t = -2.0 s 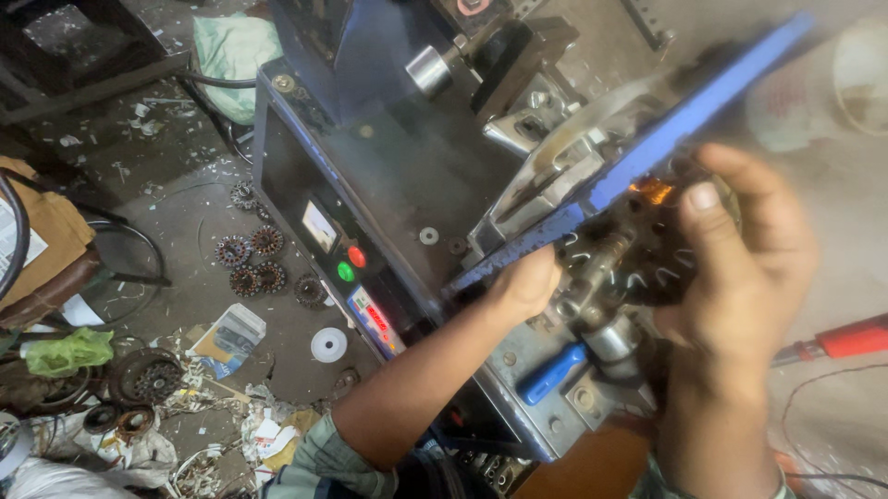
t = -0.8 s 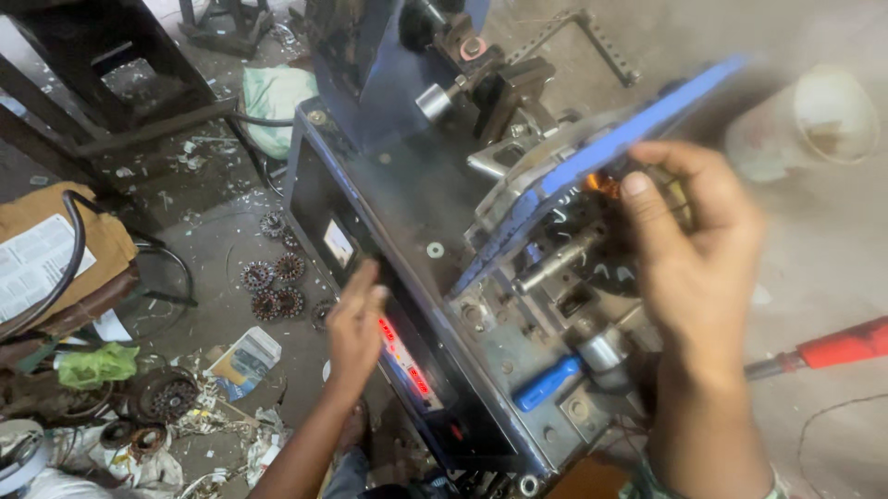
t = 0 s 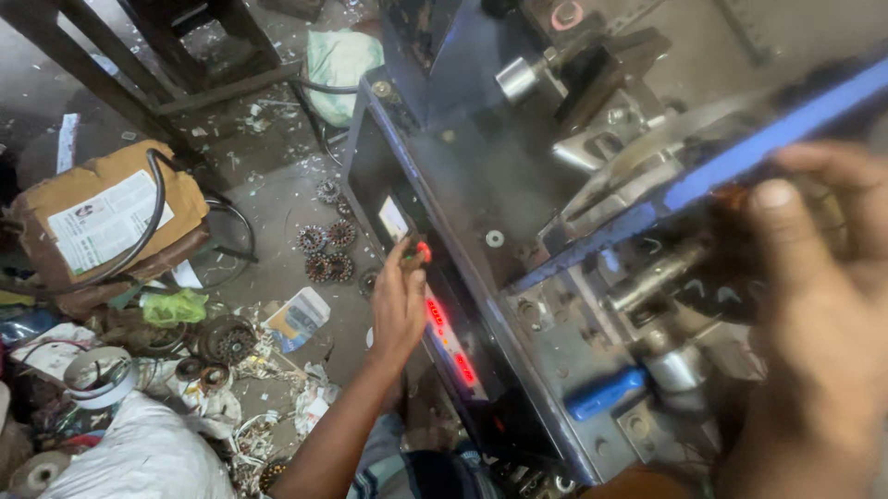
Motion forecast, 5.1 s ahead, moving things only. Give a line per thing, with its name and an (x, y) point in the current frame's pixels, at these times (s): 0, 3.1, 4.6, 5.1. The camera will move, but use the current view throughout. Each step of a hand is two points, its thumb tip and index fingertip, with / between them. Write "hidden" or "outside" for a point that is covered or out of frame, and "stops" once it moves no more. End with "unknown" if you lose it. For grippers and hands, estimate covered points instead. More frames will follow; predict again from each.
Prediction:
round motor stator with shaft and copper coils: (721, 243) (700, 221) (667, 209) (672, 208)
left hand: (417, 270)/(402, 240) (647, 206)/(677, 185) (625, 191)/(624, 169) (632, 193)/(651, 181)
right hand: (763, 199)/(793, 164) (742, 180)/(753, 149) unknown

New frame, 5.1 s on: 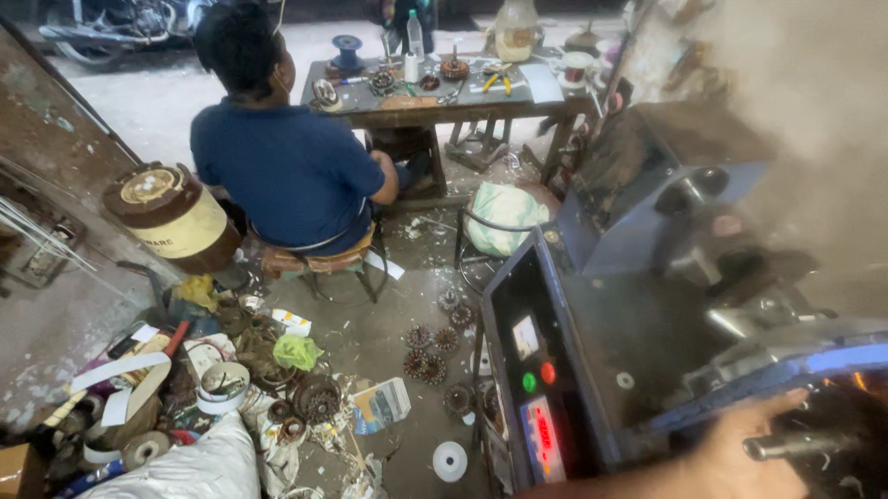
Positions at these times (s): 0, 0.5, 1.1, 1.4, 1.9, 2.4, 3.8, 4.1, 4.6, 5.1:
round motor stator with shaft and copper coils: (846, 437) (854, 438) (862, 445) (875, 456) (881, 462) stops
left hand: (793, 404)/(819, 399) (799, 406)/(829, 399) (808, 405)/(843, 403) (805, 413)/(847, 418) (797, 408)/(848, 404) (797, 417)/(859, 410) (794, 409)/(842, 402) (803, 418)/(852, 410) (800, 415)/(848, 405) (790, 410)/(837, 404)

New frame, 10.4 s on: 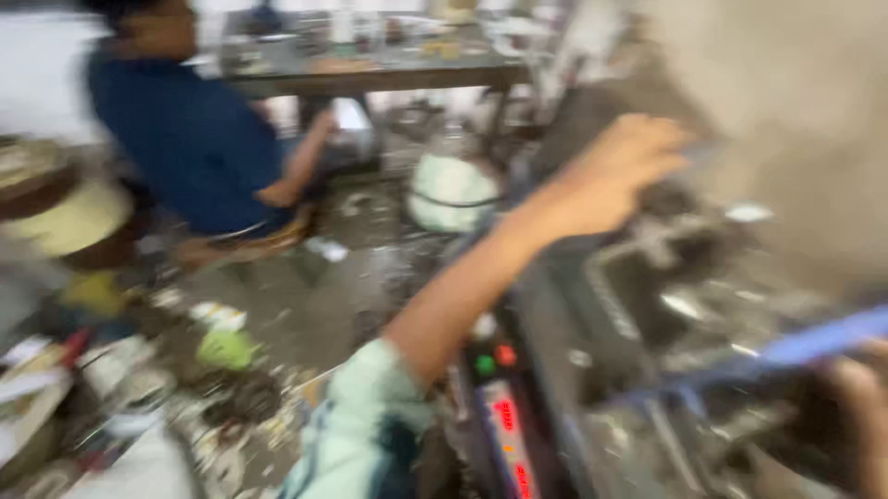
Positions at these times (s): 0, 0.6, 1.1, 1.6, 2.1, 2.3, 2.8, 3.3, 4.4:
round motor stator with shaft and copper coils: (819, 430) (793, 401) (797, 402) (781, 392) (779, 442) stops
L-shaped perforated metal winding arm: (594, 263) (783, 185) (610, 256) stops
left hand: (622, 191)/(668, 161) (764, 177)/(759, 138) (550, 291)/(564, 256) (730, 413)/(697, 348) (730, 435)/(712, 363) (727, 421)/(723, 374) (766, 452)/(740, 383) (731, 442)/(732, 426) (755, 445)/(755, 435)
right hand: (832, 363)/(831, 337) (829, 366)/(834, 339) (824, 368)/(829, 341) (836, 375)/(840, 343) (830, 495)/(855, 463) outside/(856, 451) (824, 495)/(820, 448) (826, 498)/(820, 450) (803, 487)/(813, 447)

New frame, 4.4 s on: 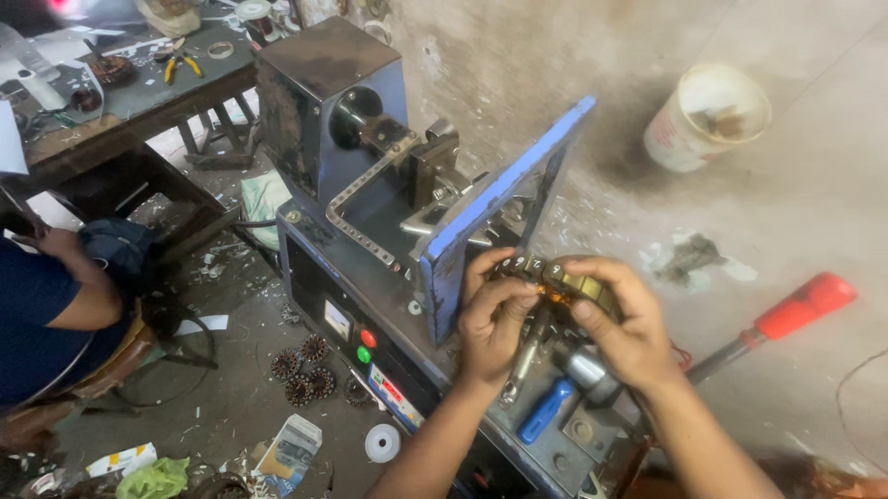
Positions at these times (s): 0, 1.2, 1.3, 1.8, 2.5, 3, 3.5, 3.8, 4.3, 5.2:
round motor stator with shaft and copper coils: (551, 287) (551, 290) (551, 290) (550, 291) (550, 290) (546, 287) (567, 274) (573, 261) (570, 260) (573, 279)
left hand: (534, 295)/(532, 287) (509, 305)/(510, 291) (505, 302)/(507, 291) (510, 290)/(515, 287) (530, 301)/(522, 302) (533, 297)/(529, 299) (503, 280)/(499, 237) (503, 247)/(525, 228) (495, 256)/(516, 228) (520, 288)/(527, 285)
right hand: (576, 305)/(572, 271) (575, 307)/(569, 273) (576, 308)/(569, 273) (577, 311)/(570, 275) (575, 306)/(570, 274) (562, 315)/(562, 270) (584, 251)/(594, 205) (579, 243)/(589, 194) (562, 240)/(574, 190) (578, 258)/(574, 229)

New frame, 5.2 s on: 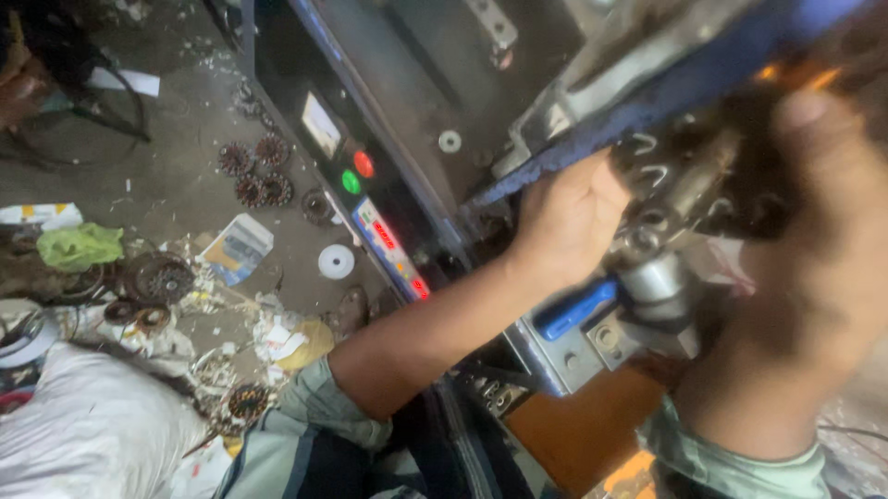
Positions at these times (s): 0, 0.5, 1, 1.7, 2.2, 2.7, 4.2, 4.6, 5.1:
round motor stator with shaft and copper coils: (715, 159) (692, 161) (698, 145) (759, 114) (763, 101) (758, 98) (756, 112) (744, 111) (698, 101)
left hand: (600, 147)/(615, 147) (596, 139)/(636, 149) (598, 136)/(628, 145) (564, 209)/(570, 175) (346, 197)/(350, 179) (320, 179)/(317, 156) (328, 188)/(331, 169) (457, 247)/(465, 232) (622, 74)/(662, 43)
right hand: (794, 132)/(804, 78) (772, 157)/(748, 132) (785, 142)/(790, 97) (763, 73)/outside (771, 51)/outside (764, 56)/outside (757, 72)/outside (750, 61)/outside (757, 51)/outside

